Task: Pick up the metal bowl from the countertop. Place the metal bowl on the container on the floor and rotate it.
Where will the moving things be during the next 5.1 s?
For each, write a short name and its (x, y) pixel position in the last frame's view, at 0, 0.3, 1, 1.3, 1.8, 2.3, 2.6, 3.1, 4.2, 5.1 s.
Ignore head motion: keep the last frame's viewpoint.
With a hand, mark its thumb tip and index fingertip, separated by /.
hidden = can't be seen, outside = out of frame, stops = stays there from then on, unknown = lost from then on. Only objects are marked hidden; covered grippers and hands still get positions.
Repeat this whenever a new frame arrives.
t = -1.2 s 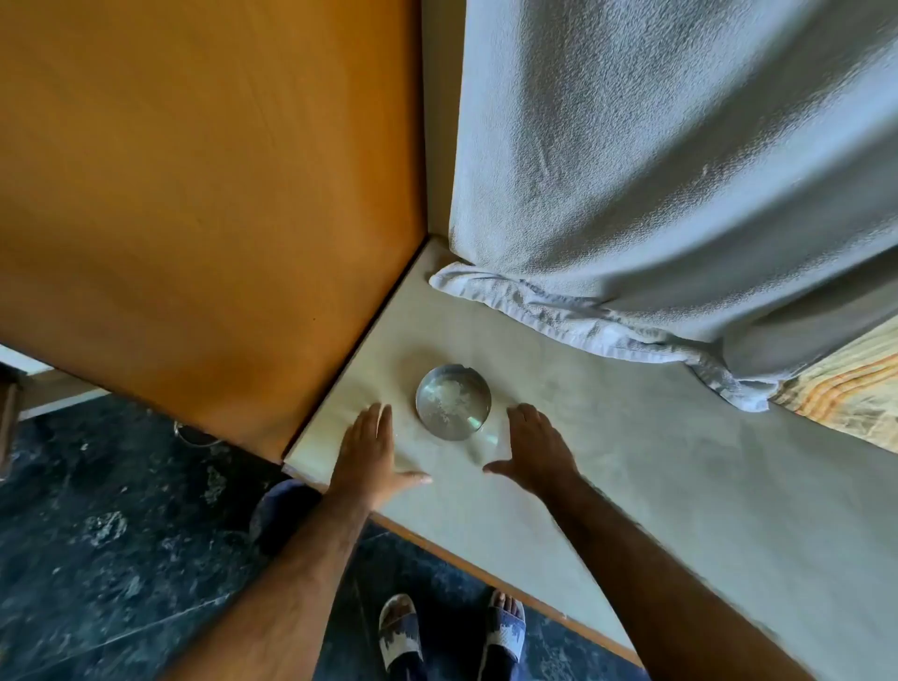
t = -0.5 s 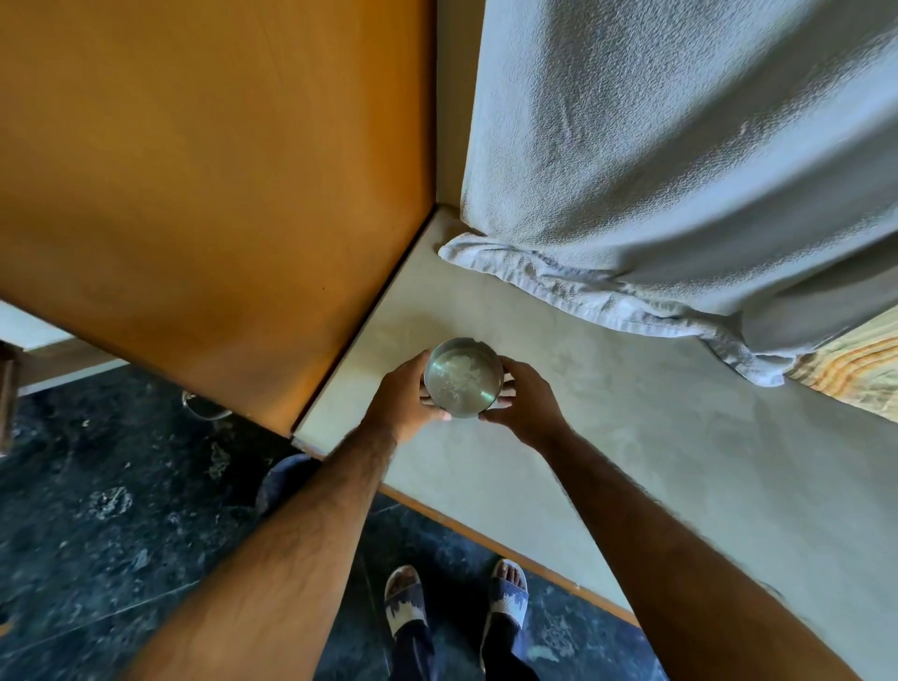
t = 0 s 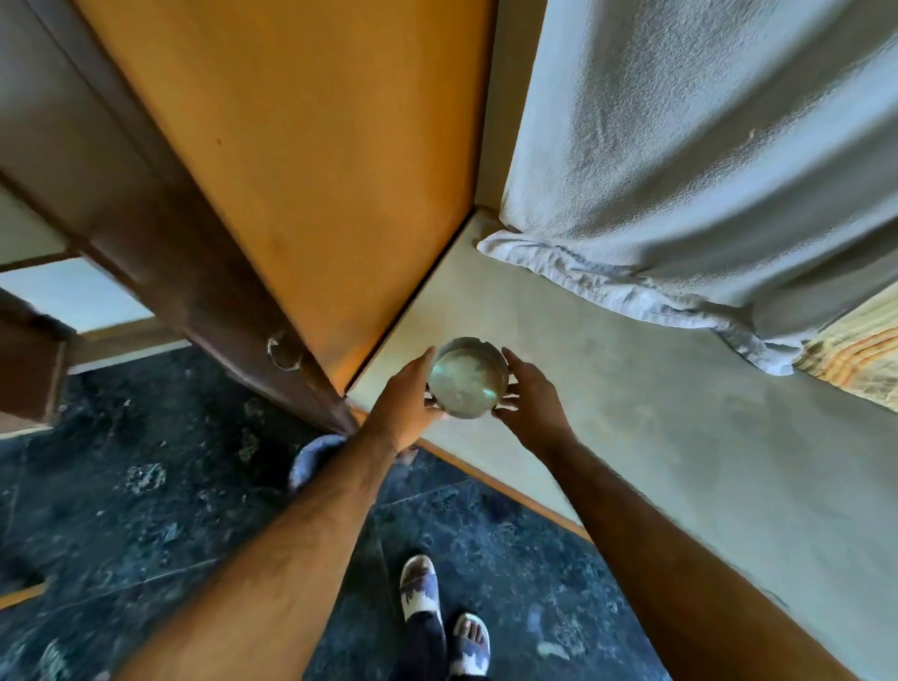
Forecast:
round metal bowl: (467, 378) (410, 429) (259, 488) (289, 477) (313, 466) (306, 469) (312, 476) (311, 467) (308, 454) (311, 481)
left hand: (445, 416)/(432, 350) (392, 472)/(369, 403) (247, 524)/(225, 479) (273, 501)/(265, 472) (302, 463)/(297, 473) (294, 463)/(293, 483) (303, 466)/(299, 485) (300, 462)/(300, 479) (292, 454)/(290, 467) (298, 487)/(300, 494)
right hand: (494, 415)/(504, 353) (445, 463)/(440, 399) (292, 506)/(293, 460) (317, 484)/(317, 453) (327, 463)/(331, 463) (320, 464)/(329, 471) (326, 467)/(331, 473) (326, 462)/(328, 467) (327, 453)/(329, 457) (325, 478)/(329, 478)

